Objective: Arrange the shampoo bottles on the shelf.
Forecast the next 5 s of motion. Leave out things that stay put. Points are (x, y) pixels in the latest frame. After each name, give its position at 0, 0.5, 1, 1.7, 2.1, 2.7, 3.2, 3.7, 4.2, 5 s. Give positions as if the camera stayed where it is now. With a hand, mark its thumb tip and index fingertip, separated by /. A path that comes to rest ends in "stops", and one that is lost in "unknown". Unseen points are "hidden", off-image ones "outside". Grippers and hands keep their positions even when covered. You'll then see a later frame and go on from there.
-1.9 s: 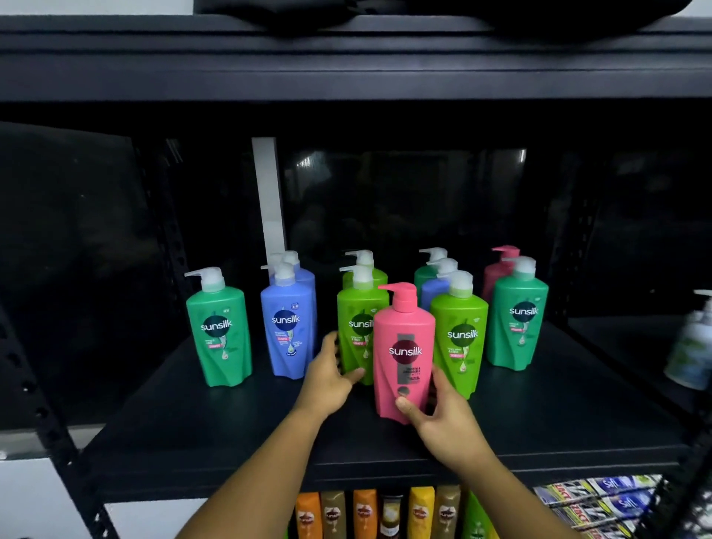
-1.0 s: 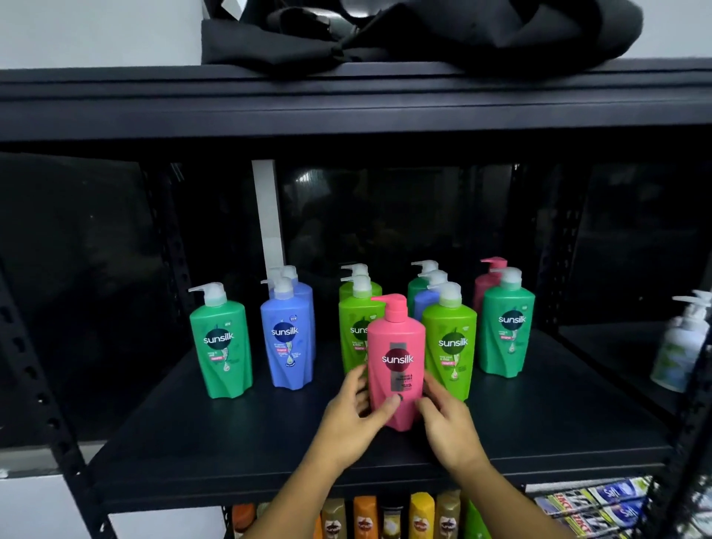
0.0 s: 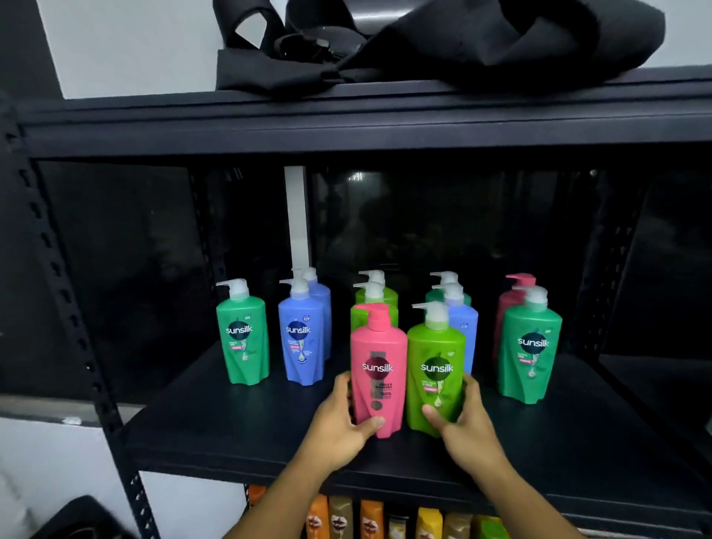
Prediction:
pink Sunsilk pump bottle: (378, 376) (311, 365) (307, 367) (313, 372) (341, 396) (425, 387) (423, 386) (460, 376) (499, 381) (499, 381)
lime green Sunsilk pump bottle: (435, 373) (391, 369) (383, 366) (369, 365) stops
blue Sunsilk pump bottle: (464, 330) (464, 330) (464, 330) (464, 330) (464, 330) (464, 330) (469, 345) (554, 396) (531, 407) (315, 397)
left hand: (382, 423)/(363, 377) (315, 412)/(298, 372) (315, 412)/(295, 375) (318, 418)/(302, 378) (342, 447)/(334, 401) (429, 442)/(411, 393) (413, 443)/(402, 397) (454, 433)/(439, 399) (469, 407)/(474, 398) (294, 405)/(305, 392)
right hand: (425, 413)/(448, 376) (386, 417)/(407, 375) (392, 420)/(403, 382) (382, 411)/(389, 376) (406, 427)/(413, 411) (451, 399)/(459, 373) (447, 386)/(467, 366) (527, 436)/(547, 408) (508, 455)/(524, 416) (322, 441)/(333, 403)

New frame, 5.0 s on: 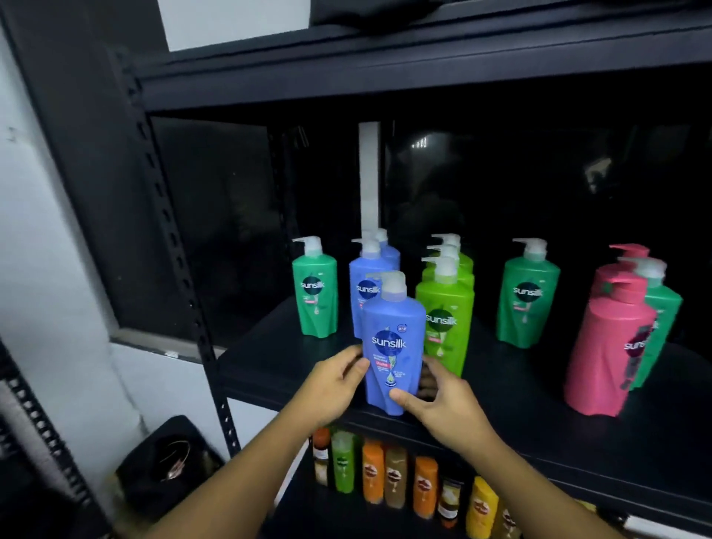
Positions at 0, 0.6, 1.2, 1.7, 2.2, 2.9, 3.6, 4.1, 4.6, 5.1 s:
blue Sunsilk pump bottle: (393, 350) (364, 320) (372, 316) stops
teal green Sunsilk pump bottle: (316, 292) (316, 292) (315, 292) (312, 291) (311, 306) (308, 321) (327, 343) (468, 374) (536, 348) (543, 324)
left hand: (366, 359)/(376, 348) (308, 336)/(282, 310) (326, 326)/(295, 300) (327, 323)/(307, 307) (323, 345)/(303, 323) (321, 352)/(311, 325) (338, 378)/(332, 344) (473, 411)/(461, 370) (530, 383)/(507, 343) (535, 354)/(515, 324)
right hand: (392, 395)/(404, 361) (358, 358)/(374, 332) (367, 357)/(381, 327) (366, 360)/(379, 327) (365, 363)/(380, 330) (363, 358)/(380, 331) (376, 379)/(385, 350) (497, 408)/(503, 375) (580, 389)/(633, 360) (587, 391)/(631, 353)

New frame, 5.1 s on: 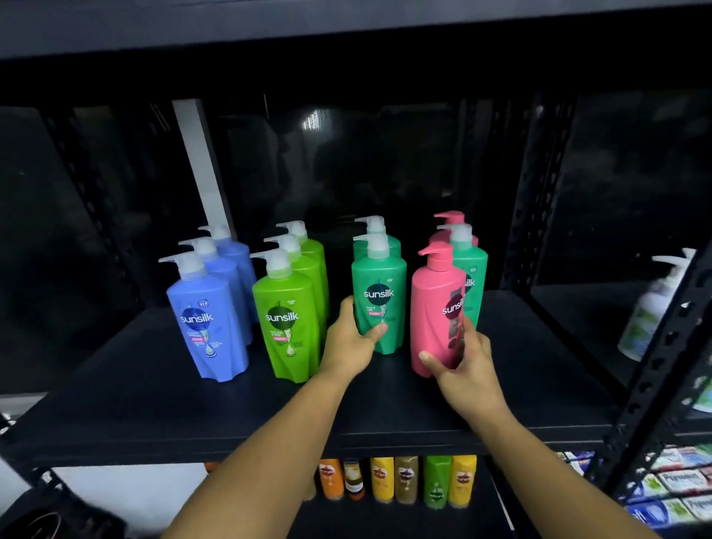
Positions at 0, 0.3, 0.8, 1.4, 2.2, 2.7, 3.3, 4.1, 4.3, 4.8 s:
pink Sunsilk pump bottle: (437, 316) (435, 319) (423, 322) (422, 324) (403, 325) (401, 327) (343, 345) (343, 345) (343, 345) (352, 348)
teal green Sunsilk pump bottle: (379, 300) (380, 297) (378, 296) (377, 293) (365, 268) stops
teal green Sunsilk pump bottle: (472, 282) (472, 282) (472, 282) (472, 282) (472, 282) (457, 300) (401, 327) (387, 319) (384, 320) (356, 323)
left hand: (384, 328)/(365, 302) (384, 325)/(366, 299) (382, 328)/(354, 300) (383, 325)/(368, 297) (414, 386)/(383, 329) (418, 373)/(394, 335) (355, 397)/(335, 355) (355, 396)/(334, 353) (354, 396)/(334, 354) (346, 399)/(332, 352)
right hand: (422, 355)/(453, 312) (418, 360)/(451, 317) (428, 359)/(442, 321) (417, 360)/(440, 316) (453, 306)/(489, 299) (447, 322)/(467, 299) (399, 357)/(414, 323) (397, 371)/(409, 329) (394, 368)/(405, 330) (389, 385)/(400, 355)

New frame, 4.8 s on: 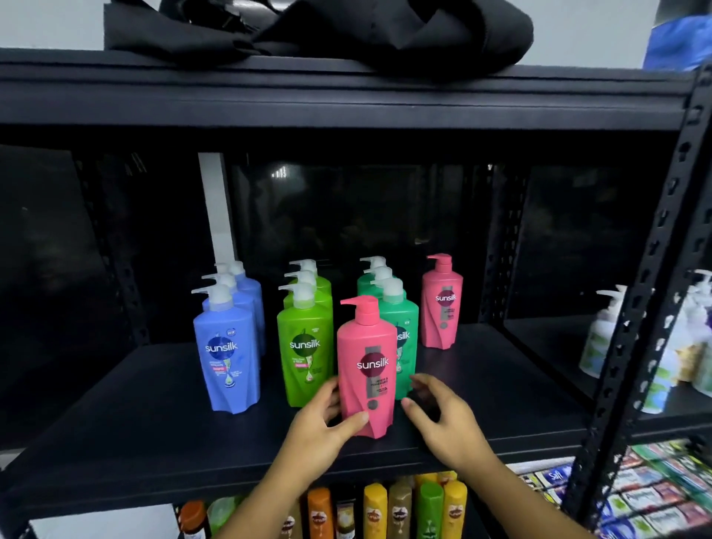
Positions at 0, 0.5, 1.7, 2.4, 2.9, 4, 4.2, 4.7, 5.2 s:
pink Sunsilk pump bottle: (367, 372) (426, 380) (457, 320) stops
left hand: (370, 417)/(350, 376) (393, 407)/(396, 389) (402, 381)/(377, 340) (397, 384)/(376, 342) (397, 383)/(375, 343) (382, 390)/(356, 367) (350, 434)/(343, 413) (287, 385)/(270, 354) (311, 371)/(286, 339)
right hand: (405, 403)/(410, 377) (414, 422)/(438, 371) (450, 355)/(464, 331) (451, 354)/(461, 334) (454, 353)/(463, 334) (424, 394)/(426, 388) (387, 431)/(381, 419) (311, 363)/(335, 320) (306, 342)/(324, 303)

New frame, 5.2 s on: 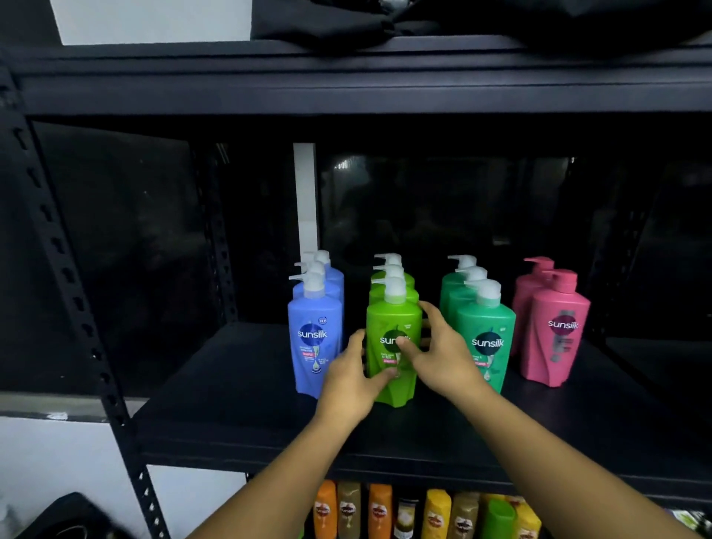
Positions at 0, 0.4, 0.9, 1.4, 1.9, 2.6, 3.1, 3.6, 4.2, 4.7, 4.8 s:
left hand: (400, 369)/(374, 333) (308, 327)/(284, 300) (328, 337)/(306, 294) (324, 340)/(295, 289) (370, 303)/(363, 278) (404, 325)/(405, 273) (411, 327)/(409, 288) (424, 430)/(418, 414) (410, 436)/(402, 419) stops
right hand: (397, 338)/(416, 301) (381, 335)/(408, 290) (380, 335)/(409, 292) (380, 335)/(409, 292) (470, 311)/(479, 282) (483, 335)/(485, 278) (487, 335)/(497, 288) (458, 432)/(457, 408) (461, 439)/(458, 409) (463, 441)/(460, 415) (463, 442)/(459, 416)

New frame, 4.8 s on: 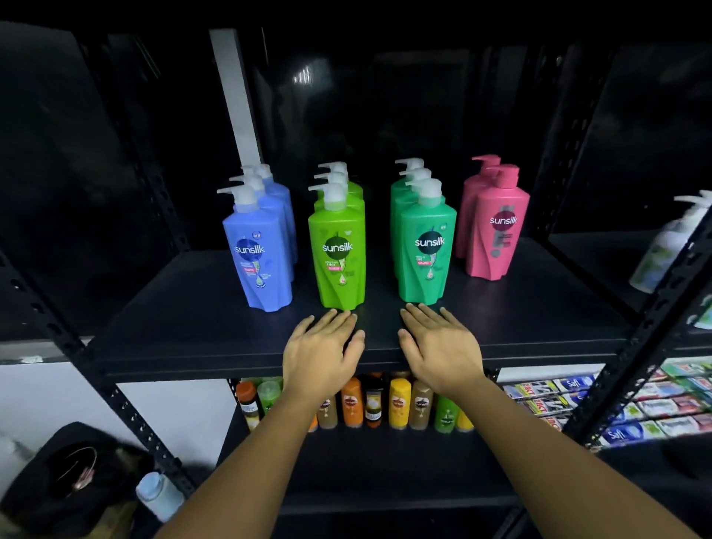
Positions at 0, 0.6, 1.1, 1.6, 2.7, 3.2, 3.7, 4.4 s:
left hand: (354, 331)/(351, 319) (355, 332)/(349, 320) (364, 356)/(361, 340) (387, 490)/(374, 459) (325, 504)/(319, 482) (334, 478)/(331, 454) (337, 482)/(332, 458) (337, 487)/(329, 462)
right hand: (404, 331)/(404, 311) (406, 330)/(407, 315) (417, 375)/(415, 344) (414, 483)/(407, 468) (355, 501)/(360, 484) (351, 480)/(354, 456) (351, 482)/(353, 459) (350, 487)/(353, 464)

